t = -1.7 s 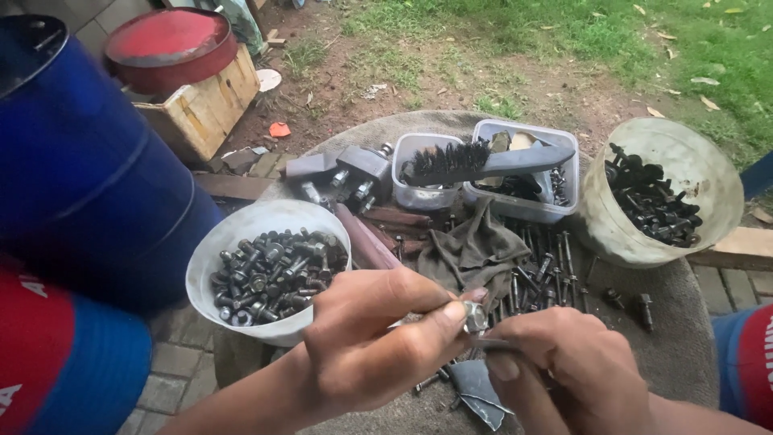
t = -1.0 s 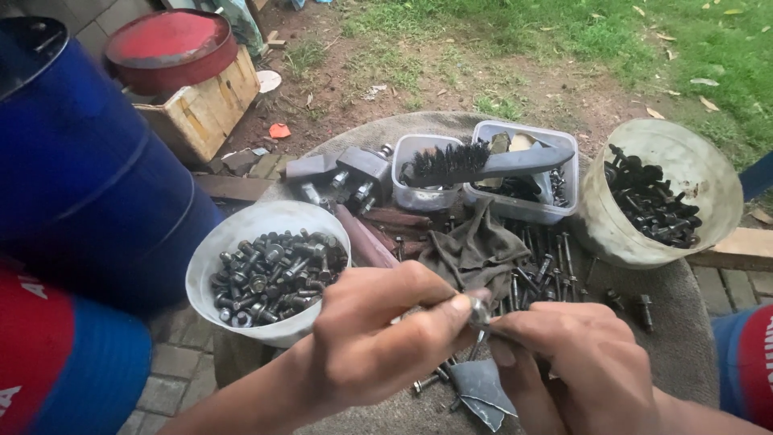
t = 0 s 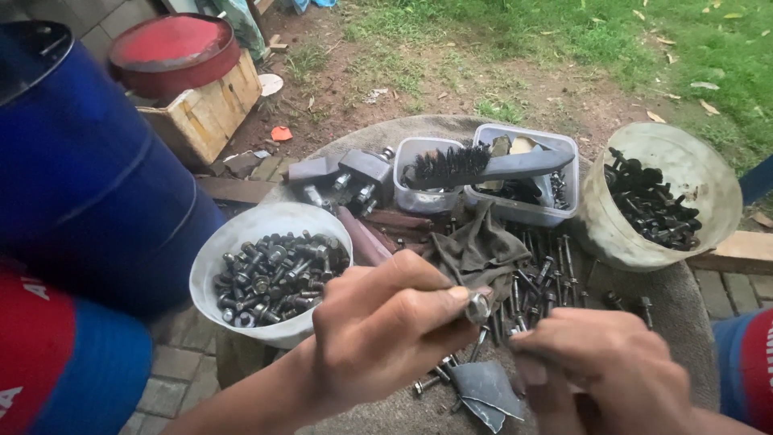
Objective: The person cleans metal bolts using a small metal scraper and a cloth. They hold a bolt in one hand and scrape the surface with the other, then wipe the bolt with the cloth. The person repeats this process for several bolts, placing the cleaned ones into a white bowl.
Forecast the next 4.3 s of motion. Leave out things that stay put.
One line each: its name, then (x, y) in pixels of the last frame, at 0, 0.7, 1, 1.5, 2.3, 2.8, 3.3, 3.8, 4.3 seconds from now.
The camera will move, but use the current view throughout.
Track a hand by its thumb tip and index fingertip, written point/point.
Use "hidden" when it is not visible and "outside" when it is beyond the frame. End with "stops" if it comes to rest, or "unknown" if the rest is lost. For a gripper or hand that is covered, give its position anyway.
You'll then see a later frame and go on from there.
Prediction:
silver hex flange bolt: (476, 308) (481, 307) (490, 316) (480, 308) (478, 311) (478, 314) (477, 308) (476, 309) (471, 310)
small folded grey sandpaper piece: (527, 350) (506, 331) (493, 347) (506, 332) (511, 333) (509, 329) (494, 342) (503, 323) (498, 323)
right hand: (526, 349)/(516, 338) (518, 352)/(508, 323) (503, 358)/(487, 338) (511, 341)/(504, 331) (518, 344)/(515, 340) (517, 343)/(521, 357) (505, 355)/(514, 370) (513, 339)/(522, 358) (509, 337)/(518, 356)

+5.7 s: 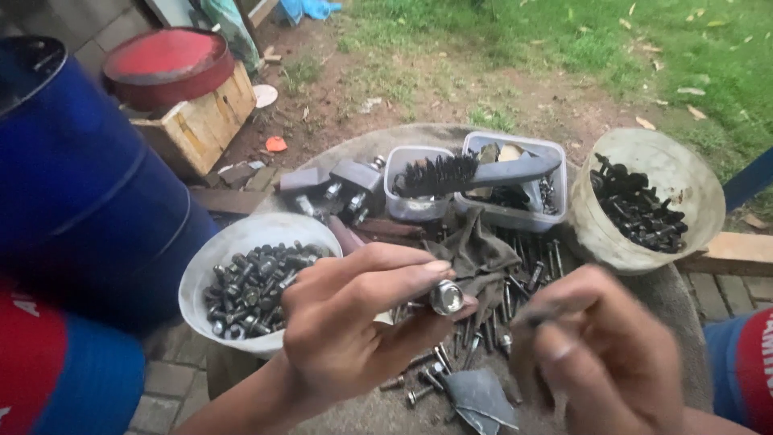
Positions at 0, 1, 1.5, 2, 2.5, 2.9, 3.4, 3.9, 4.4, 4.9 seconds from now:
silver hex flange bolt: (446, 297) (463, 294) (460, 296) (470, 305) (470, 312) (471, 320) (474, 323) stops
small folded grey sandpaper piece: (531, 319) (492, 300) (491, 306) (498, 309) (496, 314) (491, 333) (502, 325) (496, 339) (499, 336) (501, 331)
left hand: (465, 305)/(437, 272) (458, 301)/(447, 283) (458, 307)/(441, 292) (463, 316)/(449, 299) (466, 315)/(451, 307) (460, 325)/(453, 313) (466, 329)/(454, 319) stops
right hand: (547, 333)/(527, 330) (506, 311)/(481, 291) (500, 315)/(494, 341) (510, 322)/(500, 320) (506, 324)/(484, 314) (500, 344)/(477, 334) (515, 331)/(495, 338) (503, 346)/(487, 347) (505, 343)/(491, 342) (507, 336)/(495, 337)

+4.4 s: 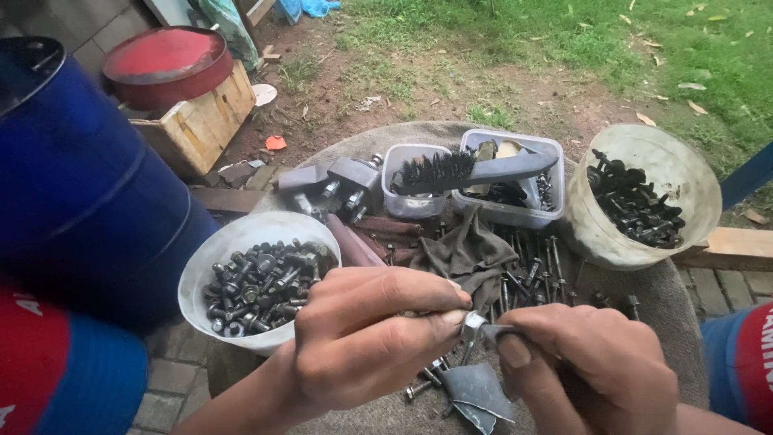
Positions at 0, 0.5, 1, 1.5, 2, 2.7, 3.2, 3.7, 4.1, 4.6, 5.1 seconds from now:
silver hex flange bolt: (471, 326) (471, 323) (471, 323) (473, 318) (471, 315) (464, 299) (471, 302) (474, 304) (475, 309) (471, 317) (463, 325)
small folded grey sandpaper piece: (496, 332) (499, 327) (493, 336) (496, 324) (499, 320) (493, 298) (496, 300) (497, 303) (497, 306) (492, 315) (484, 326)
left hand: (461, 330)/(452, 320) (461, 330)/(452, 321) (461, 325)/(452, 320) (459, 327)/(454, 316) (467, 326)/(452, 313) (453, 313)/(446, 305) (462, 317)/(452, 301) (456, 317)/(456, 293) (457, 325)/(460, 294) (452, 333)/(454, 308) (447, 321)/(446, 322)
right hand: (502, 340)/(488, 338) (504, 332)/(492, 334) (498, 345)/(491, 334) (505, 329)/(491, 329) (510, 331)/(498, 329) (503, 312)/(482, 312) (506, 313)/(488, 316) (506, 314)/(493, 321) (506, 317)/(493, 323) (504, 330)/(488, 322) (495, 340)/(489, 316)

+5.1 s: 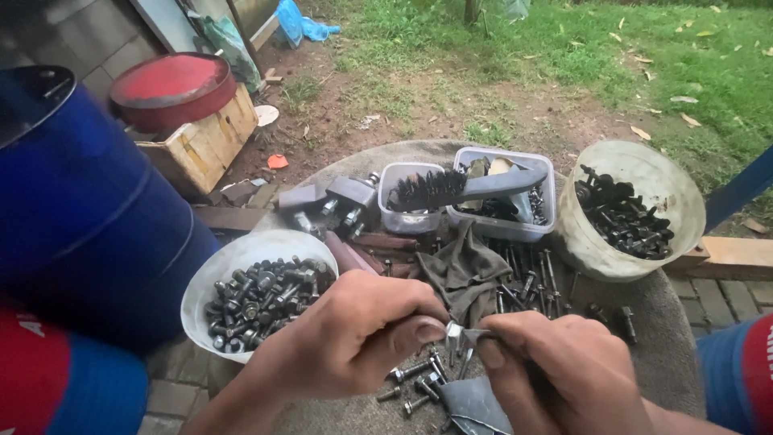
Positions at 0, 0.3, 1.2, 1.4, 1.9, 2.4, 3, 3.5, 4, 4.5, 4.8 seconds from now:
silver hex flange bolt: (453, 335) (449, 362) (448, 345) (446, 335) (452, 317) (459, 319) (456, 327) (449, 334) (453, 330) (448, 343) (449, 335)
small folded grey sandpaper piece: (476, 336) (471, 363) (478, 367) (482, 352) (490, 323) (491, 322) (487, 332) (475, 334) (493, 347) (496, 342) (483, 339)
left hand: (437, 330)/(438, 332) (439, 348)/(423, 366) (430, 326)/(439, 346) (425, 324)/(437, 333) (433, 315)/(441, 319) (441, 320)/(446, 321) (437, 313)/(439, 332) (430, 322)/(405, 351) (437, 332)/(447, 335) (444, 349)/(442, 323) (437, 343)/(435, 326)
right hand: (486, 350)/(480, 327) (491, 374)/(477, 358) (475, 371)/(470, 328) (493, 370)/(476, 327) (502, 339)/(477, 310) (499, 337)/(481, 310) (495, 344)/(482, 313) (490, 350)/(470, 322) (504, 341)/(495, 333) (506, 345)/(491, 324) (499, 348)/(474, 327)

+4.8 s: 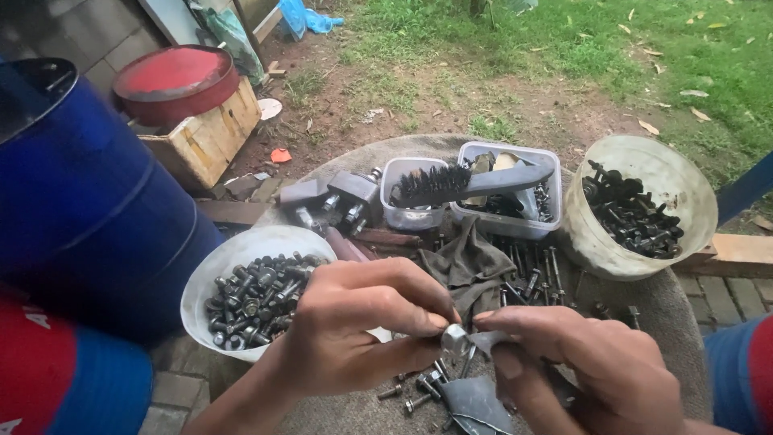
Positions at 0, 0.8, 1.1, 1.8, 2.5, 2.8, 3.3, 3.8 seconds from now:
silver hex flange bolt: (453, 338) (461, 325) (458, 327) stops
small folded grey sandpaper piece: (488, 341) (484, 330) (484, 333) (492, 326) (476, 322) (474, 325) (482, 333) (477, 330)
left hand: (441, 346)/(438, 329) (453, 335)/(443, 322) (450, 333)/(442, 327) (449, 326)/(455, 305) (451, 322)/(441, 309) (453, 326)/(443, 313) (445, 327)/(443, 315) (455, 329)/(449, 314)
right hand: (504, 350)/(479, 328) (510, 336)/(486, 321) (508, 339)/(481, 330) (503, 340)/(483, 318) (485, 341)/(472, 321) (482, 341)/(473, 330) (493, 356)/(484, 333) (484, 348)/(483, 335)

